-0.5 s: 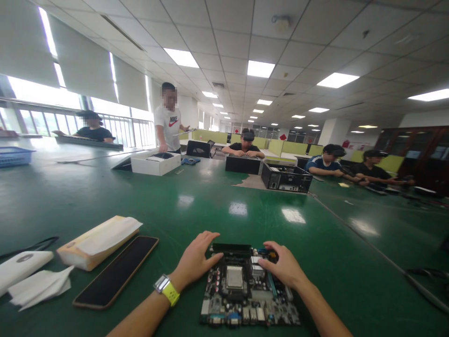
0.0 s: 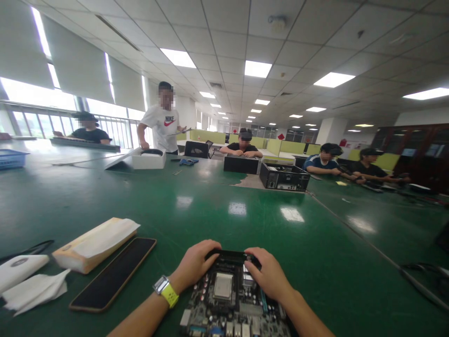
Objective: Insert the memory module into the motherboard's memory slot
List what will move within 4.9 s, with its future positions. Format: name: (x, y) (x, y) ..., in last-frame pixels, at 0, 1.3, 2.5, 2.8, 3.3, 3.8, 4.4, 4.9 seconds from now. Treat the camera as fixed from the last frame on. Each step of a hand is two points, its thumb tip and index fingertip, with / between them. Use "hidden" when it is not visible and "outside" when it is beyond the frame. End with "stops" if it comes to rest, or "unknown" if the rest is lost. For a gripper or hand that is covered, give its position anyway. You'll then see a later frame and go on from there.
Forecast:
left hand: (221, 253)/(225, 250) (224, 255)/(226, 255) (217, 257)/(223, 256) (220, 255)/(224, 256) (219, 251)/(225, 242) (222, 251)/(229, 246) (221, 254)/(223, 254) (219, 255)/(221, 258)
right hand: (251, 260)/(247, 252) (245, 257)/(240, 259) (243, 260)/(239, 258) (244, 259)/(240, 260) (250, 254)/(244, 254) (251, 252)/(246, 252) (245, 259)/(239, 258) (248, 258)/(242, 258)

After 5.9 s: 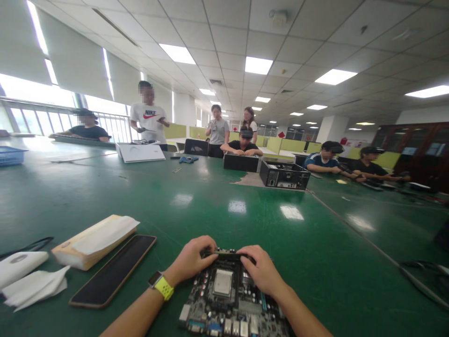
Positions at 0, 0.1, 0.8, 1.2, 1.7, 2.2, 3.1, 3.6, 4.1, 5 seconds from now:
right hand: (246, 255)/(238, 254) (245, 257)/(238, 254) (244, 257)/(238, 256) (244, 257)/(239, 258) (246, 250)/(239, 258) (253, 251)/(245, 248) (248, 251)/(240, 249) (248, 253)/(244, 255) (246, 254)/(240, 256) outside/(181, 322)

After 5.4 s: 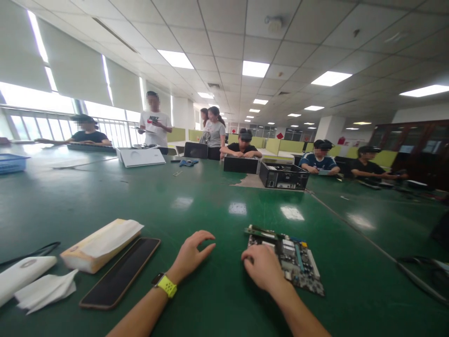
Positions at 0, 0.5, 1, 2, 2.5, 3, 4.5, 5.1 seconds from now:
black motherboard: (284, 262) (329, 242) (280, 271) (256, 284) (251, 290) stops
green memory module: (262, 233) (262, 233) (262, 233) (225, 255) (224, 254) (236, 254) stops
left hand: (217, 243)/(219, 239) (218, 244)/(220, 241) (223, 248)/(226, 240) (225, 261)/(232, 247) (226, 253)/(232, 255) (233, 259)/(236, 263) (224, 254)/(226, 256) (225, 253)/(227, 254)
right hand: (250, 259)/(245, 261) (300, 239)/(300, 239) (239, 267)/(240, 275) (263, 252)/(262, 240) (250, 262)/(251, 239) (244, 262)/(239, 259) (254, 255)/(250, 252) (253, 251)/(248, 250)

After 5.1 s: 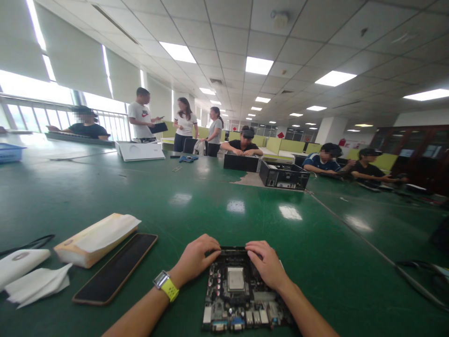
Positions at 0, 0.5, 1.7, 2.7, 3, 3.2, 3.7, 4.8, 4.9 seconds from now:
left hand: (223, 251)/(225, 253) (222, 249)/(222, 253) (222, 251)/(222, 251) (221, 250)/(223, 252) (222, 249)/(223, 251) (222, 248)/(223, 250) (221, 248)/(222, 250) (220, 242)/(222, 240) (220, 242)/(221, 239)
right hand: (252, 250)/(246, 249) (252, 253)/(247, 248) (252, 249)/(248, 248) (255, 249)/(249, 248) (255, 249)/(249, 248) (256, 249)/(249, 247) (256, 249)/(250, 247) (235, 278)/(227, 266) (219, 309)/(211, 289)

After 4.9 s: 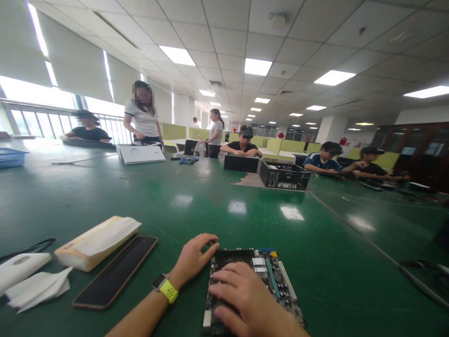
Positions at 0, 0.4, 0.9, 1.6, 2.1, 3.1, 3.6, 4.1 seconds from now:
black motherboard: (249, 291) (251, 290) (303, 249) (312, 246) (260, 291) (252, 295) stops
left hand: (220, 243)/(222, 241) (219, 243)/(221, 240) (218, 242)/(220, 239) (220, 245)/(222, 242) (230, 266)/(233, 242) (222, 260)/(226, 254) (223, 254)/(223, 254) (225, 250)/(225, 253)
right hand: (219, 312)/(211, 292) (210, 336)/(206, 320) (275, 247)/(268, 242) (284, 239)/(285, 247) outside/(207, 323) (253, 257)/(249, 258) stops

